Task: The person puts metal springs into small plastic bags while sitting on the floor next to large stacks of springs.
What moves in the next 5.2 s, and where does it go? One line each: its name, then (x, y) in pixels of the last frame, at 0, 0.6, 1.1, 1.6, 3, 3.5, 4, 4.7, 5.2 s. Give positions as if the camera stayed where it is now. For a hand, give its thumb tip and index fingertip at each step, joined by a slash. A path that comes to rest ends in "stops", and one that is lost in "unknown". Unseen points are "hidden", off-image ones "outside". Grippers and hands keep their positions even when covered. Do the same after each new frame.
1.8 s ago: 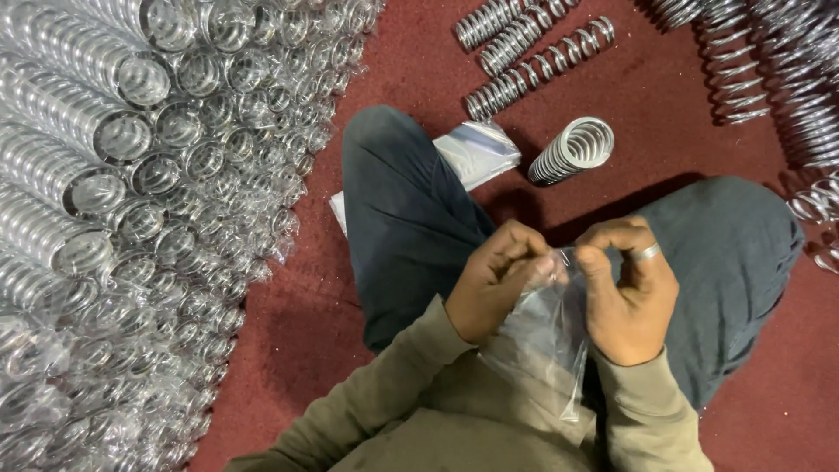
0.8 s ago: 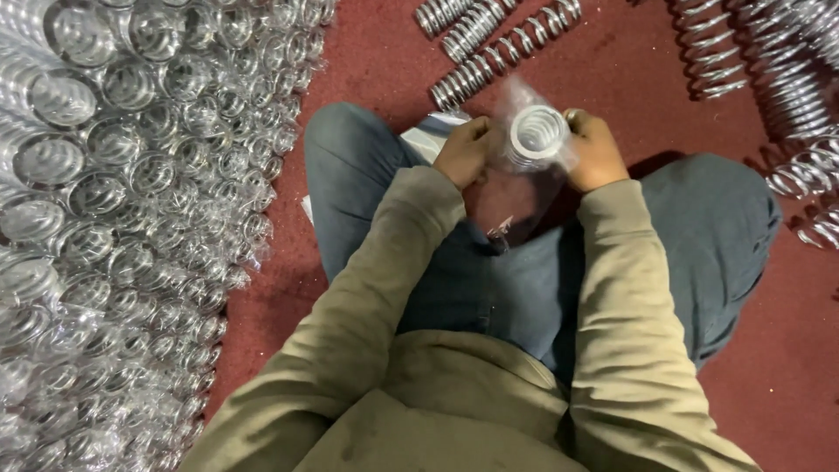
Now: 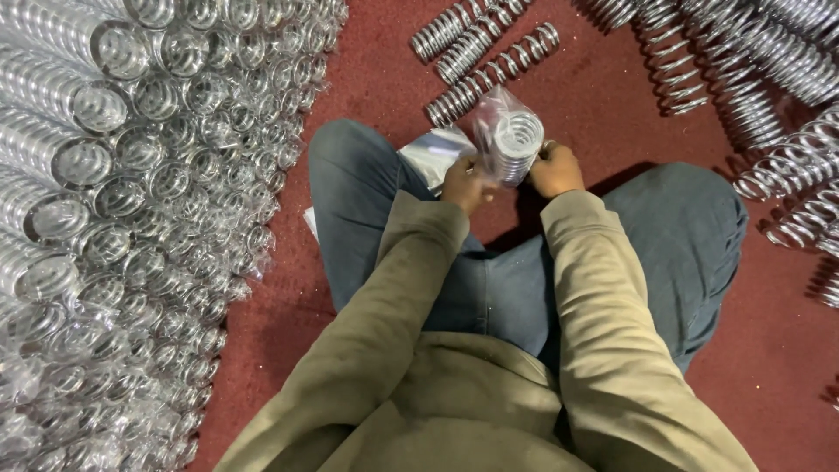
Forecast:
chrome coil spring: (514, 147) (523, 147) (503, 242) (501, 248) outside outside hidden hidden hidden
clear plastic bag: (506, 138) (510, 139) (503, 236) (502, 254) outside outside hidden hidden hidden
chrome coil spring: (493, 75) (493, 75) (493, 75) (493, 75) (493, 75) (493, 75) (486, 128) (487, 157) (487, 157)
clear plastic bag: hidden hidden hidden hidden hidden hidden (442, 150) (453, 186) (478, 299)
left hand: (483, 158)/(488, 160) (521, 177)/(506, 145) (520, 283)/(491, 214) (546, 279)/(542, 247) (15, 346)/outside (377, 189)/(351, 165) (434, 151)/(423, 124) (471, 183)/(435, 136) (499, 243)/(504, 226)
right hand: (525, 155)/(532, 151) (525, 182)/(525, 150) (515, 229)/(504, 219) (539, 267)/(521, 267) (486, 288)/(482, 262) (539, 54)/(567, 41) (500, 134)/(534, 138) (485, 161)/(495, 164) (501, 218)/(513, 215)

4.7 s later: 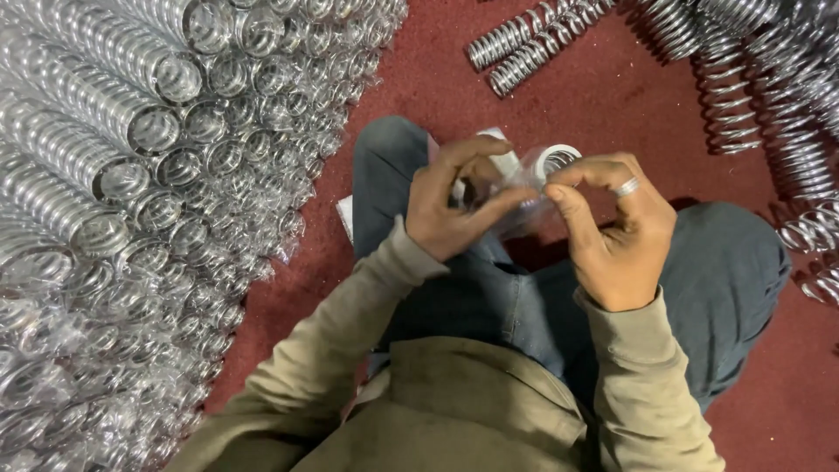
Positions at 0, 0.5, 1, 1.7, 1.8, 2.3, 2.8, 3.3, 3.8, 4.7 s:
chrome coil spring: (548, 173) (548, 173) (548, 173) (552, 165) (554, 164) (538, 182) (536, 173) (531, 173) (536, 174) (541, 183)
clear plastic bag: (514, 199) (513, 305) (531, 262) (538, 110) (547, 105) (502, 164) (499, 146) (499, 154) (529, 165) (549, 174)
clear plastic bag: hidden (460, 381) (495, 374) stops
left hand: (530, 198)/(505, 148) (546, 260)/(551, 244) (530, 189)/(531, 192) (506, 178)/(498, 169) (508, 172)/(502, 177) (500, 189)/(499, 188) (494, 182)/(492, 189) (493, 191)/(489, 195) (497, 199)/(492, 192) (539, 224)/(510, 188)
right hand: (553, 179)/(562, 184) (552, 236)/(564, 234) (569, 195)/(576, 196) (550, 185)/(545, 180) (555, 180)/(546, 179) (539, 173)/(543, 168) (544, 181)/(544, 173) (545, 183)/(549, 173) (618, 134)/(622, 133) (516, 259)/(551, 192)

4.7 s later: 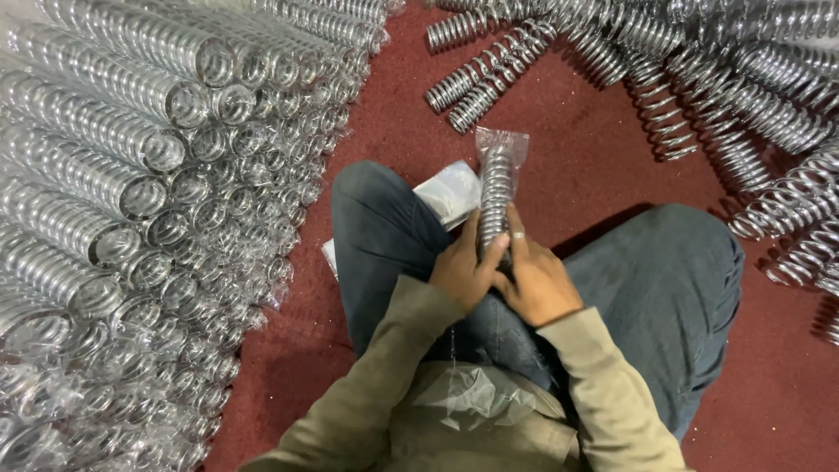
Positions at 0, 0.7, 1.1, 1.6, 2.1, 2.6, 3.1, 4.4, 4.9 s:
chrome coil spring: (496, 199) (531, 264) (491, 280) outside outside stops
clear plastic bag: (498, 190) (532, 263) (490, 281) outside outside stops
clear plastic bag: (488, 396) (488, 396) (488, 396) (488, 396) (488, 396) (446, 311) (489, 302) (521, 240) (536, 212)
chrome coil spring: hidden hidden hidden hidden (639, 116) (524, 212) stops
left hand: (504, 237)/(477, 209) (572, 279)/(574, 256) (512, 291)/(526, 265) (136, 313)/(69, 245) (415, 356)/(388, 326) (386, 291)/(363, 288) (494, 286)/(460, 234) (503, 198)/(501, 211) (491, 225)/(499, 198)
right hand: (490, 273)/(512, 207) (549, 268)/(571, 218) (522, 283)/(515, 230) unknown

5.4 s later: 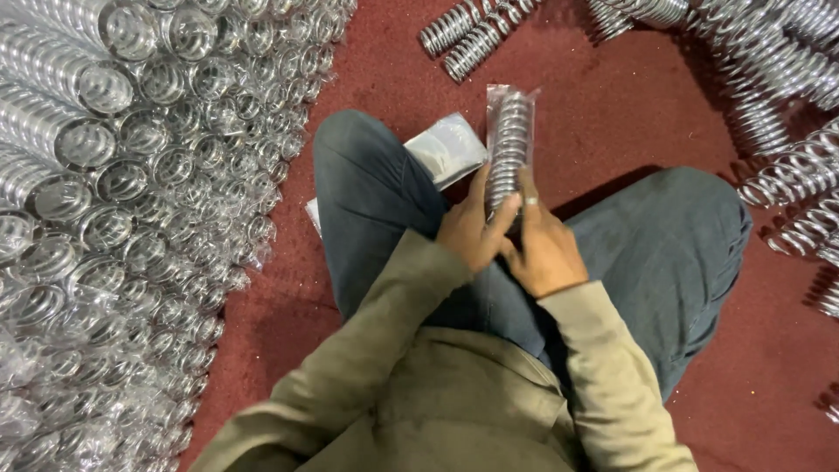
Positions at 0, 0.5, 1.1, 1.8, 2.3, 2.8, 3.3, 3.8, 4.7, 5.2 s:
clear plastic bag: (509, 151) (525, 237) (436, 236) outside outside hidden hidden hidden hidden hidden
chrome coil spring: (509, 155) (525, 237) (431, 241) outside outside hidden hidden hidden hidden hidden
chrome coil spring: hidden hidden hidden hidden hidden hidden (554, 132) (508, 174) (519, 171) (519, 171)
clear plastic bag: hidden hidden hidden hidden hidden hidden hidden (437, 118) (430, 98) (506, 218)
left hand: (514, 202)/(485, 167) (581, 241)/(556, 235) (429, 259)/(473, 222) (81, 183)/(0, 121) (431, 215)/(420, 179) (468, 93)/(467, 90) (446, 120)/(440, 100) (429, 102)/(419, 91) (420, 62)/(426, 61) (492, 200)/(508, 215)
right hand: (500, 239)/(526, 167) (564, 230)/(569, 223) (548, 267)/(578, 223) (526, 229)/(526, 213) unknown

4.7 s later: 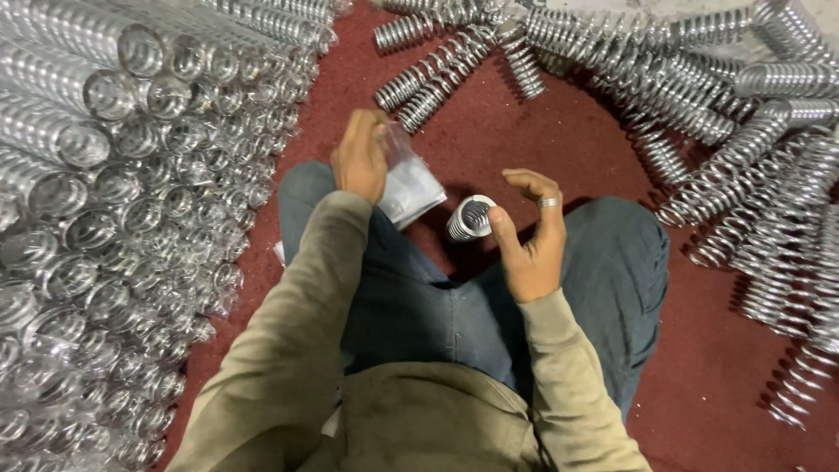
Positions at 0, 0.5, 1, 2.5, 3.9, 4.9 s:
chrome coil spring: (471, 219) (471, 219) (471, 219) (461, 242) (394, 234) outside
clear plastic bag: (391, 157) (459, 259) (483, 338) (454, 256) (394, 231) outside
clear plastic bag: hidden (406, 316) (390, 373) (390, 373) (390, 373) (456, 325)
left hand: (380, 128)/(385, 127) (443, 243)/(459, 254) (463, 286)/(472, 304) (477, 248)/(461, 224) (425, 257)/(419, 221) (452, 300)/(441, 287)
right hand: (491, 208)/(512, 180) (505, 197)/(499, 206) (502, 266)/(504, 274) (456, 246)/(461, 223) (477, 317)/(485, 289) (406, 132)/(428, 94)

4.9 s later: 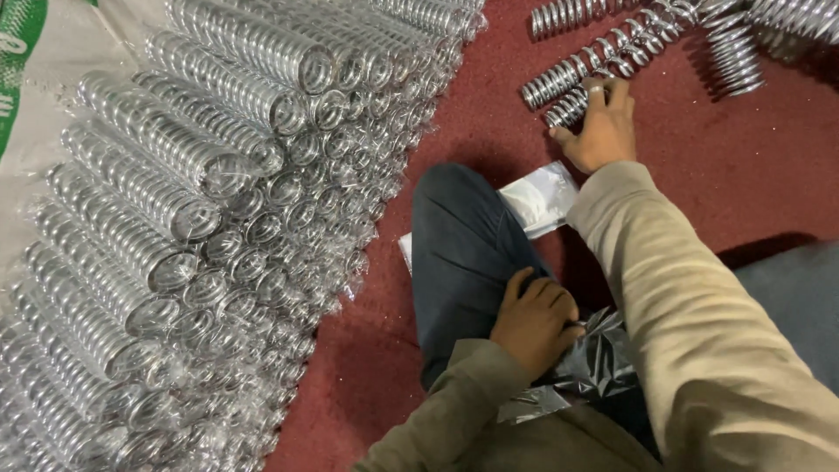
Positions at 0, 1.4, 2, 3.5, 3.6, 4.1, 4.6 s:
clear plastic bag: (583, 367) (528, 341) (582, 376) (622, 237) (634, 248) (656, 263) (644, 262)
chrome coil spring: (613, 73) (644, 235) (644, 235) (640, 223) (644, 225) (647, 233) (641, 237)
left hand: (582, 336)/(570, 318) (512, 316)/(551, 280) (607, 350)/(607, 323) (607, 207)/(605, 215) (608, 203)/(612, 217) (590, 202)/(602, 217) (591, 229)/(601, 240)
right hand: (551, 134)/(586, 89) (563, 284)/(565, 239) (620, 315)/(637, 322) (670, 205)/(654, 205) (681, 203)/(663, 199) (649, 186)/(658, 153) (638, 186)/(651, 166)

